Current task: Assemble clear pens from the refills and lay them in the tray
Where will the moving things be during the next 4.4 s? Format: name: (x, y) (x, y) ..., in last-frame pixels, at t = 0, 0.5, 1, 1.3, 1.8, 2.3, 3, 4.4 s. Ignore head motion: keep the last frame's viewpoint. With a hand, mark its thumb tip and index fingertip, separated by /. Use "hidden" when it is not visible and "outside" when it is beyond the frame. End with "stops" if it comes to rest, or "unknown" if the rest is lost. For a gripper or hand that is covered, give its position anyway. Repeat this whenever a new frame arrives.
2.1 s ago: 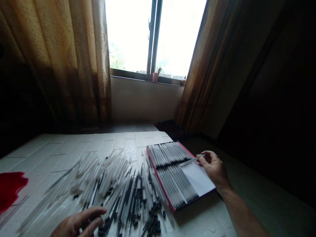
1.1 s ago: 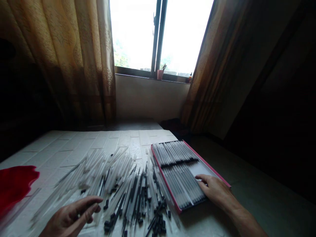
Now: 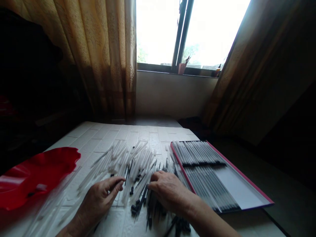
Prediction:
clear pen barrel: hidden hidden (171, 173) (172, 175) (161, 188) (146, 207) (146, 207) (163, 186)
black ink refill: hidden hidden hidden hidden (136, 174) (122, 175) (127, 188) hidden
left hand: (121, 185)/(126, 181) (126, 189)/(130, 187) (135, 211)/(139, 207) (128, 205)/(133, 208) (134, 184)/(132, 185) (135, 185)/(134, 187) (140, 198)/(144, 190) (125, 208)/(131, 206)
right hand: (155, 191)/(154, 195) (152, 189)/(151, 193) (173, 175)/(169, 171) (173, 177)/(170, 171) (163, 192)/(159, 189) (152, 211)/(146, 210) (149, 210)/(144, 207) (163, 191)/(160, 188)

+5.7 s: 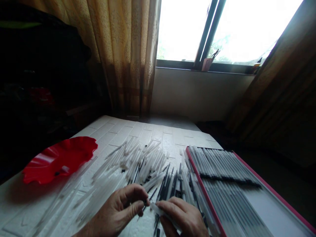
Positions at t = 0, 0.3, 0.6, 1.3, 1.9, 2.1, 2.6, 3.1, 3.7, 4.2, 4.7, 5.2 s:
left hand: (148, 203)/(149, 202) (147, 204)/(148, 204) (147, 207)/(149, 207) (147, 209)/(150, 207) (145, 209)/(149, 205) (145, 209)/(150, 205) (145, 210)/(150, 208) (145, 210)/(150, 207) (144, 209)/(149, 205) (145, 209)/(149, 203) (146, 207)/(148, 208) (145, 205)/(147, 205)
right hand: (163, 216)/(155, 206) (163, 215)/(153, 207) (162, 215)/(152, 207) (161, 215)/(155, 208) (162, 213)/(155, 208) (161, 214)/(154, 207) (162, 213)/(161, 214) (162, 215)/(162, 214) (163, 214)/(161, 211) (162, 214)/(160, 208) (162, 214)/(157, 206) (163, 213)/(158, 206)

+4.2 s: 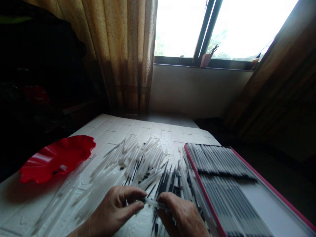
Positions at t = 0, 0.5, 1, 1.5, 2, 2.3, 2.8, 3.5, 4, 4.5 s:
clear pen barrel: (159, 205) (158, 206) (157, 203) (157, 203) (158, 202) (158, 203) (158, 205) (164, 194) (184, 183) (175, 184)
left hand: (143, 204)/(148, 199) (144, 202)/(146, 204) (143, 201)/(146, 201) (143, 200)/(145, 200) (143, 200)/(145, 201) (143, 200)/(145, 203) (143, 200)/(147, 200) (145, 194)/(145, 195) (146, 177)/(148, 177) (156, 171)/(155, 166)
right hand: (160, 209)/(158, 204) (160, 209)/(156, 202) (160, 208)/(157, 201) (161, 207)/(157, 203) (161, 207)/(158, 202) (163, 206)/(161, 206) (162, 205)/(160, 211) (169, 203)/(166, 196) (192, 176)/(186, 177) (173, 190)/(168, 184)

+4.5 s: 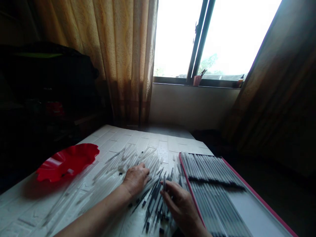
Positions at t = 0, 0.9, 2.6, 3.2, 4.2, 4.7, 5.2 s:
clear pen barrel: (164, 185) (146, 199) (147, 213) (173, 180) (247, 214) (246, 218) (244, 217)
clear pen cap: hidden (140, 183) (141, 208) (164, 174) (234, 193) (234, 197) (231, 195)
left hand: (151, 176)/(150, 171) (141, 181)/(142, 180) (142, 204)/(139, 216) (142, 190)/(142, 196) (142, 191)/(140, 197) (142, 192)/(141, 198) (140, 190)/(139, 196)
right hand: (163, 190)/(159, 185) (148, 206)/(146, 212) (151, 217)/(154, 223) (178, 184)/(173, 183) (243, 203)/(242, 207) (240, 206)/(239, 208) (238, 200)/(235, 205)

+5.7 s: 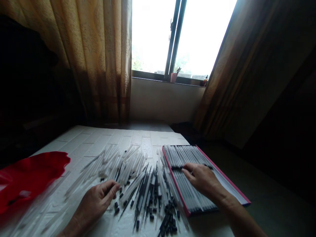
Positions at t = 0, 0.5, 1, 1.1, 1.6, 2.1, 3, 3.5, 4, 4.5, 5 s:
clear pen barrel: hidden (158, 176) (158, 175) (157, 175) (153, 172) (150, 175) (130, 208) (131, 208) (140, 190) (137, 196) (131, 199)
black ink refill: hidden hidden hidden hidden (96, 212) (102, 201) (114, 179) (120, 182) hidden hidden hidden
small black pen end plug: hidden hidden hidden hidden hidden hidden hidden hidden (115, 213) (118, 201) (121, 189)
left hand: (121, 185)/(116, 197) (119, 184)/(113, 199) (126, 201)/(125, 206) (124, 207)/(126, 208) (123, 206)/(129, 205) (111, 200)/(119, 198) (121, 179)/(119, 183) (126, 190)/(127, 193) (117, 200)/(118, 203) (116, 210)/(122, 209) (121, 188)/(122, 186)
right hand: (184, 169)/(183, 172) (159, 180)/(159, 177) (158, 169)/(152, 165) (155, 168)/(151, 166) (152, 175)/(151, 162) (149, 180)/(148, 182) (138, 218)/(136, 218) (136, 215)/(138, 215) (138, 198)/(135, 199) (138, 202)/(134, 201) (136, 205)/(132, 206)

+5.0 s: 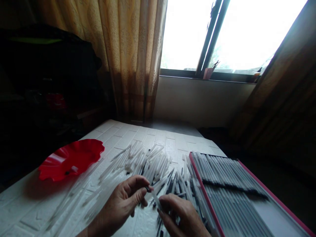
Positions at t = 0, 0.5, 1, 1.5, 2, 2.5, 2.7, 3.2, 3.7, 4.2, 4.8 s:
clear pen barrel: (158, 203) (158, 204) (159, 203) (161, 199) (163, 199) (163, 199) (161, 196) (161, 195) (161, 194) (162, 191) (163, 188)
left hand: (149, 188)/(148, 186) (151, 189)/(150, 190) (150, 190)/(150, 191) (152, 189)/(149, 192) (152, 191)/(150, 192) (151, 190)/(150, 192) (152, 190)/(149, 191) (150, 189)/(148, 189) (150, 186)/(146, 187) (147, 183)/(144, 184) (145, 181)/(143, 182)
right hand: (162, 212)/(157, 210) (162, 213)/(156, 211) (164, 209)/(156, 206) (165, 205)/(160, 198) (163, 202)/(160, 193) (164, 204)/(162, 193) (164, 199)/(160, 199) (165, 199)/(161, 198) (167, 198)/(162, 196) (170, 195)/(165, 191) (173, 196)/(171, 192)

